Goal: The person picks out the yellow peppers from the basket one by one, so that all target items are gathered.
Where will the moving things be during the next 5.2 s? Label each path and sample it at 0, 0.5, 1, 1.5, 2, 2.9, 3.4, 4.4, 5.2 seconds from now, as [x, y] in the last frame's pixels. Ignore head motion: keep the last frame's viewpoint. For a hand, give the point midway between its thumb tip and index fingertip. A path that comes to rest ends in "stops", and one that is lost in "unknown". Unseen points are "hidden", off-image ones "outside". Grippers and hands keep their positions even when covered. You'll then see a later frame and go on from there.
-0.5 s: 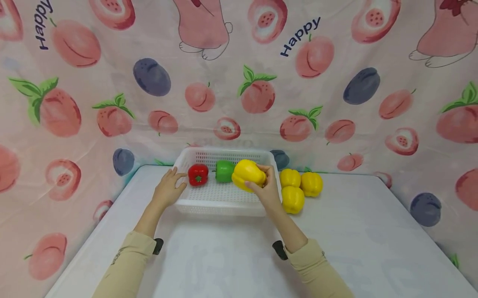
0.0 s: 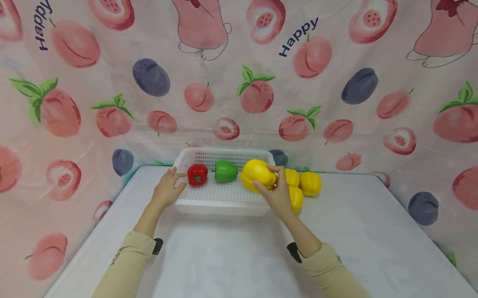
yellow bell pepper: [258, 176] [274, 180] [291, 182] [302, 185] [307, 181] [313, 184] [316, 189] [315, 197] [312, 198]
right hand: [261, 175] [278, 179] [292, 178] [302, 182] [306, 178] [312, 182] [314, 188] [314, 195] [311, 197]

